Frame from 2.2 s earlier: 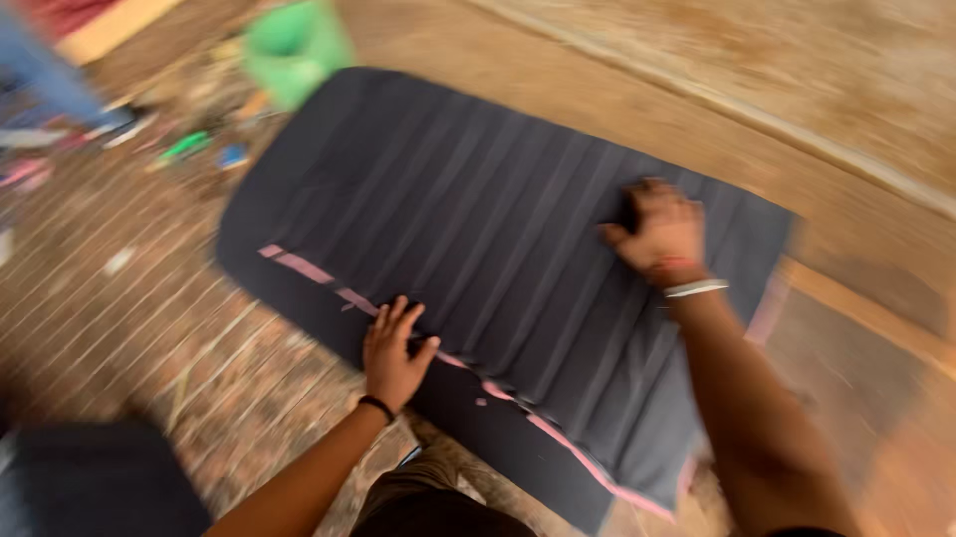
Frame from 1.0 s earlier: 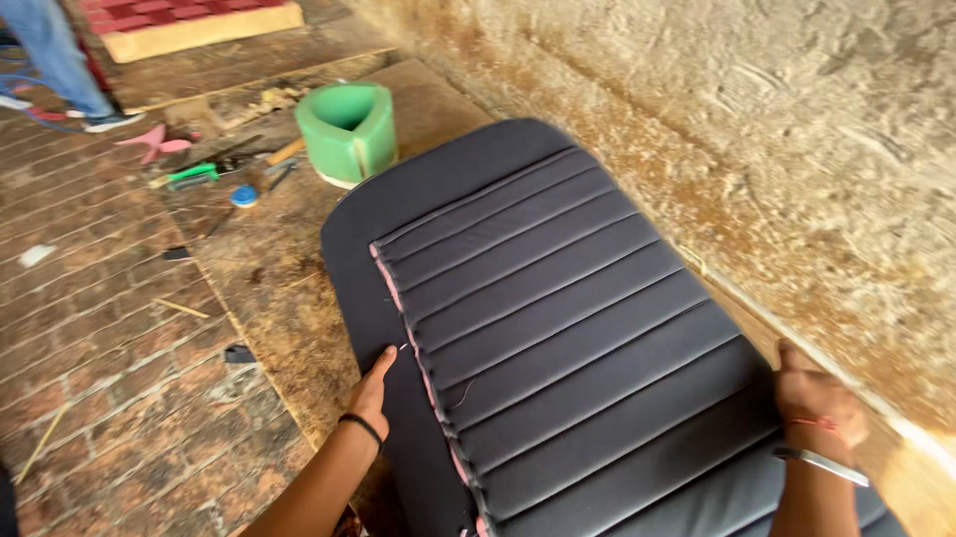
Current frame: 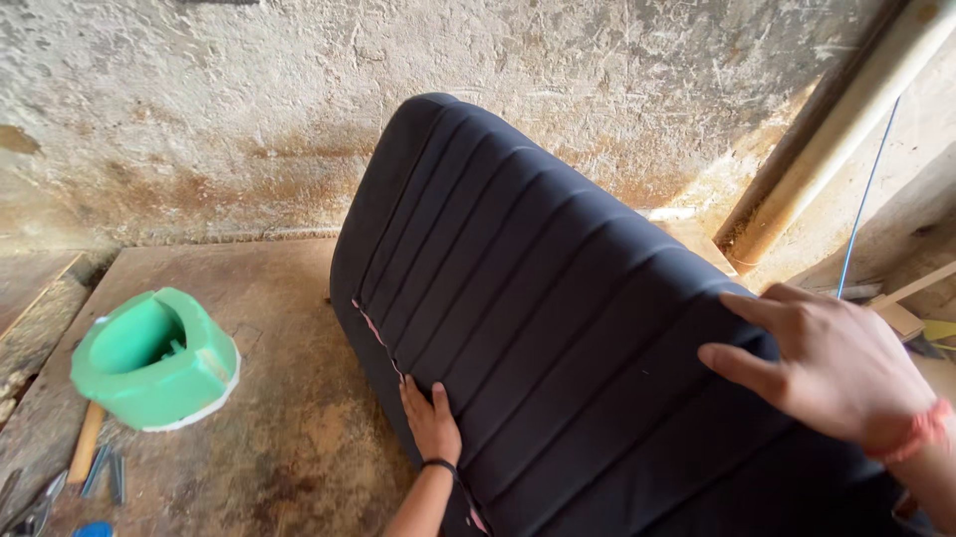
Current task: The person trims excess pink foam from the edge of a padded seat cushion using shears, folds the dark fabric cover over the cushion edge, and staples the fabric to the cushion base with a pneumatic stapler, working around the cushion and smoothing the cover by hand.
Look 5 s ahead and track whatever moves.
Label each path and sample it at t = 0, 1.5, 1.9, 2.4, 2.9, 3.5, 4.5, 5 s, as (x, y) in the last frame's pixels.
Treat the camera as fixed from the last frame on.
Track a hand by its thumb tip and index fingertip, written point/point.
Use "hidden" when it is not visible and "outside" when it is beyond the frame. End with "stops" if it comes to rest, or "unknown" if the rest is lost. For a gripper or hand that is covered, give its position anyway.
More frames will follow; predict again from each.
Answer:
dark ribbed seat cushion with pink foam lining: (575, 336) outside outside outside outside outside outside outside
left hand: (435, 378)/(405, 369) outside outside outside outside outside outside outside
right hand: (705, 351)/(732, 297) outside outside outside outside outside outside outside

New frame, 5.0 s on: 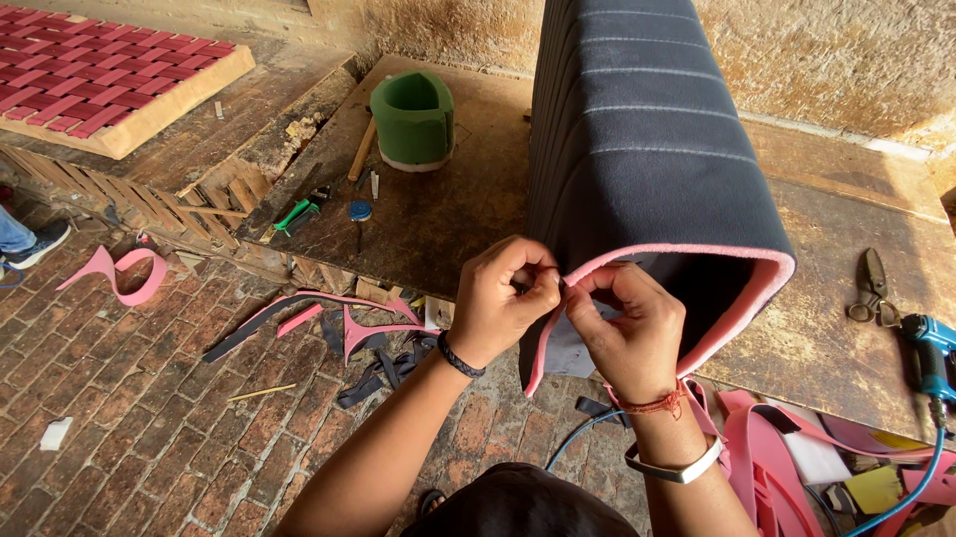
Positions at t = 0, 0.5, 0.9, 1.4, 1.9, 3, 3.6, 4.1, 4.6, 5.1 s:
dark ribbed seat cushion with pink foam lining: (645, 164) (648, 169) (647, 166) (656, 156) (657, 162) (663, 140) (645, 148) (616, 159) (556, 182) (557, 183)
left hand: (555, 275)/(546, 269) (554, 275)/(544, 274) (546, 259)/(541, 253) (562, 270)/(562, 251) (598, 260)/(582, 225) (738, 204)/(751, 184) (725, 166)/(703, 164) (681, 135)/(667, 107) (599, 327)/(569, 327) (598, 374)/(590, 355)
right hand: (571, 288)/(580, 284) (562, 282)/(579, 283) (578, 286)/(586, 282) (588, 273)/(599, 269) (604, 291)/(612, 274) (746, 244)/(766, 230) (736, 249)/(737, 236) (684, 185)/(684, 179) (623, 329)/(624, 328) (612, 301)/(610, 298)

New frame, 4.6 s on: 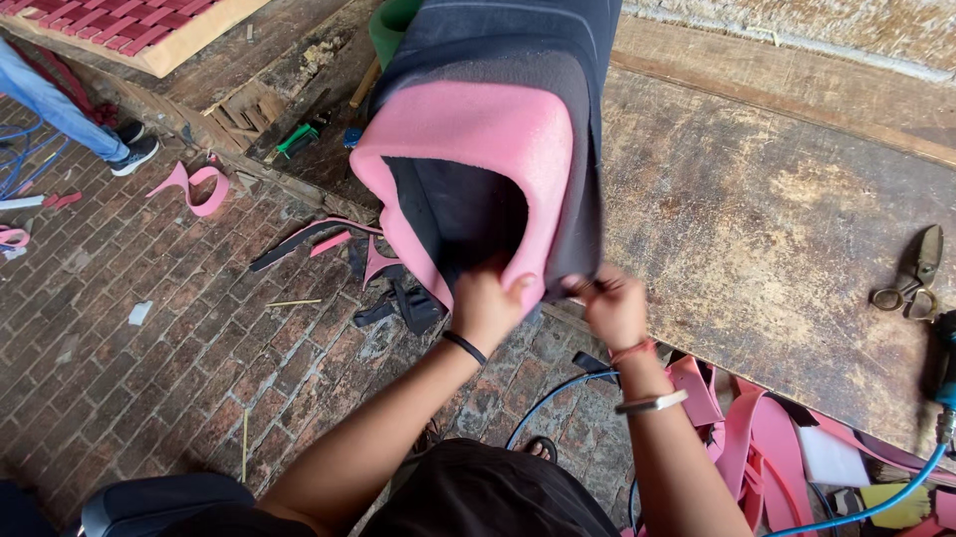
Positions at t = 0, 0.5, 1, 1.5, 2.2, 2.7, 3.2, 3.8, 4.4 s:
dark ribbed seat cushion with pink foam lining: (500, 104) (503, 107) (519, 80) (549, 99) (560, 105) (546, 110) (553, 124) (563, 140) (564, 123)
left hand: (538, 271)/(510, 269) (520, 318)/(519, 298) (401, 215)/(386, 190) (425, 205)/(414, 205) (460, 215)/(455, 220) (436, 218)/(431, 219) (443, 207)/(441, 209) (434, 288)/(430, 254) (428, 203)/(419, 203)
right hand: (568, 278)/(572, 277) (572, 248)/(572, 245) (543, 292)/(541, 288) (446, 214)/(458, 218) (469, 225)/(480, 223) (414, 258)/(442, 244) (428, 238)/(448, 251) (438, 303)/(451, 252) (462, 259)/(475, 245)

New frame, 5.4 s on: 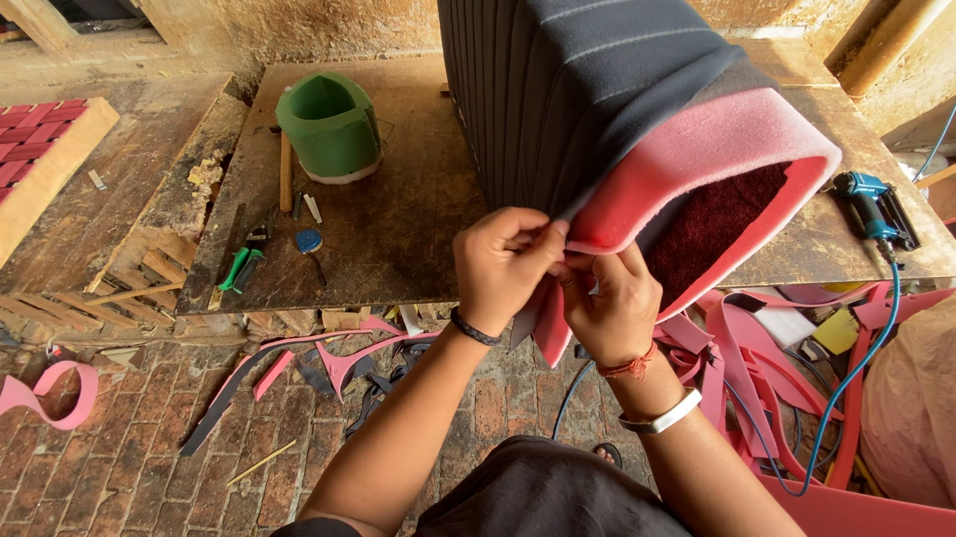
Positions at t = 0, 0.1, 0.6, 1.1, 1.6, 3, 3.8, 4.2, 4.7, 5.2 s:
dark ribbed seat cushion with pink foam lining: (605, 119) (605, 114) (607, 108) (612, 58) (609, 81) (631, 44) (575, 53) (559, 65) (578, 112) (590, 103)
left hand: (561, 224)/(553, 229) (553, 218)/(550, 226) (527, 189)/(522, 191) (588, 126)/(571, 126) (536, 173)/(523, 154) (631, 56)/(598, 41) (580, 10)/(556, 10) (573, 19)/(557, 14) (604, 20)/(584, 23) (590, 120)/(561, 77)
right hand: (555, 264)/(572, 257) (557, 265)/(571, 255) (563, 285)/(564, 273) (609, 191)/(621, 197) (561, 278)/(589, 249) (793, 123)/(746, 108) (625, 15)/(625, 24) (642, 96)/(638, 106) (631, 172)/(624, 188) (638, 175)/(615, 179)

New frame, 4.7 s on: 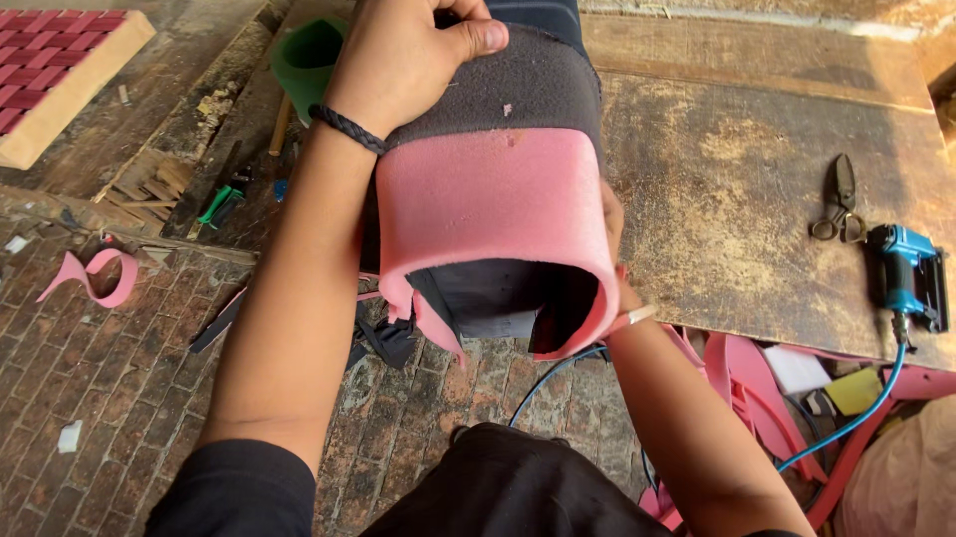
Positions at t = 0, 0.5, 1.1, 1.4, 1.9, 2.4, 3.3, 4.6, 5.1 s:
dark ribbed seat cushion with pink foam lining: (493, 127) (486, 124) (436, 141) (419, 147) (407, 185) (401, 208) (429, 143) (409, 144) (428, 113)
large metal shears: (841, 201) (841, 201) (841, 201) (841, 201) (892, 169) (857, 181) (560, 321) (501, 284) (537, 257)
left hand: (501, 29)/(483, 29) (358, 177)/(376, 109) (480, 264)/(462, 266) (516, 314)/(499, 308) (481, 344)/(466, 336) (501, 321)/(472, 322) (461, 306)/(443, 308) (450, 308)/(427, 308) (438, 281)/(418, 289)
right hand: (566, 199)/(559, 214) (576, 203)/(560, 200) (498, 208)/(523, 210) (525, 294)/(527, 271) (774, 221)/(793, 208) (779, 222)/(804, 218) (556, 375)/(549, 359) (502, 343)/(499, 324) (533, 315)/(510, 312)

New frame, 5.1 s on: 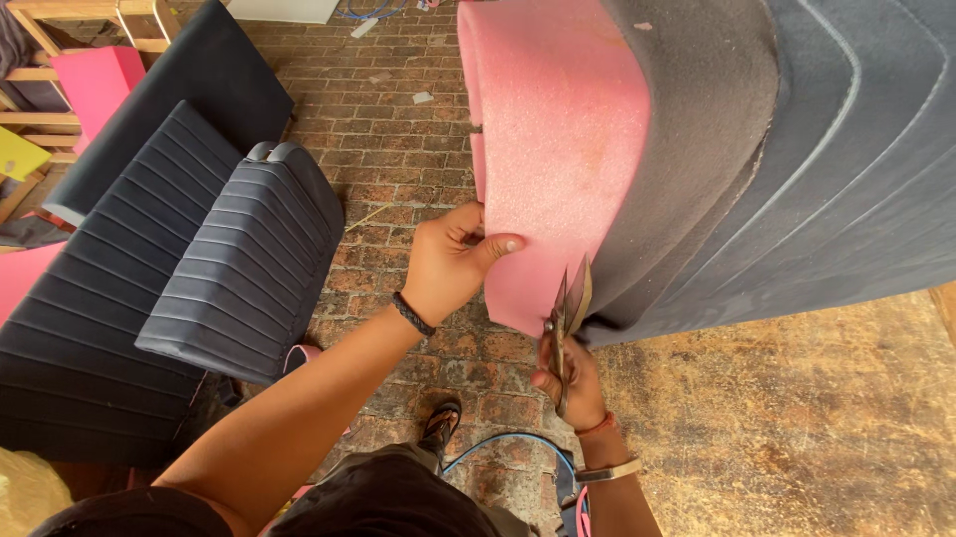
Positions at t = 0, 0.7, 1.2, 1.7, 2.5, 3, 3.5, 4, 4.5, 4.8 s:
dark ribbed seat cushion with pink foam lining: (710, 164) (752, 155) (799, 149) (865, 135) (867, 158) (818, 145) (748, 185) (755, 246) (800, 239) (795, 214)
large metal shears: (565, 328) (571, 325) (594, 270) (679, 195) outside outside outside outside (487, 327) (485, 314)
left hand: (521, 241)/(512, 229) (525, 210)/(516, 201) (534, 210)/(526, 189) (566, 205)/(568, 201) (554, 239)/(558, 236) (396, 4)/(416, 14) outside outside (413, 48)/(412, 45) (518, 216)/(512, 177)
right hand: (537, 381)/(542, 362) (537, 390)/(545, 374) (543, 370)/(568, 374) (748, 406)/(749, 463) (806, 194)/(803, 326) (944, 220)/outside outside outside (511, 450)/(529, 464) (504, 424)/(518, 447)

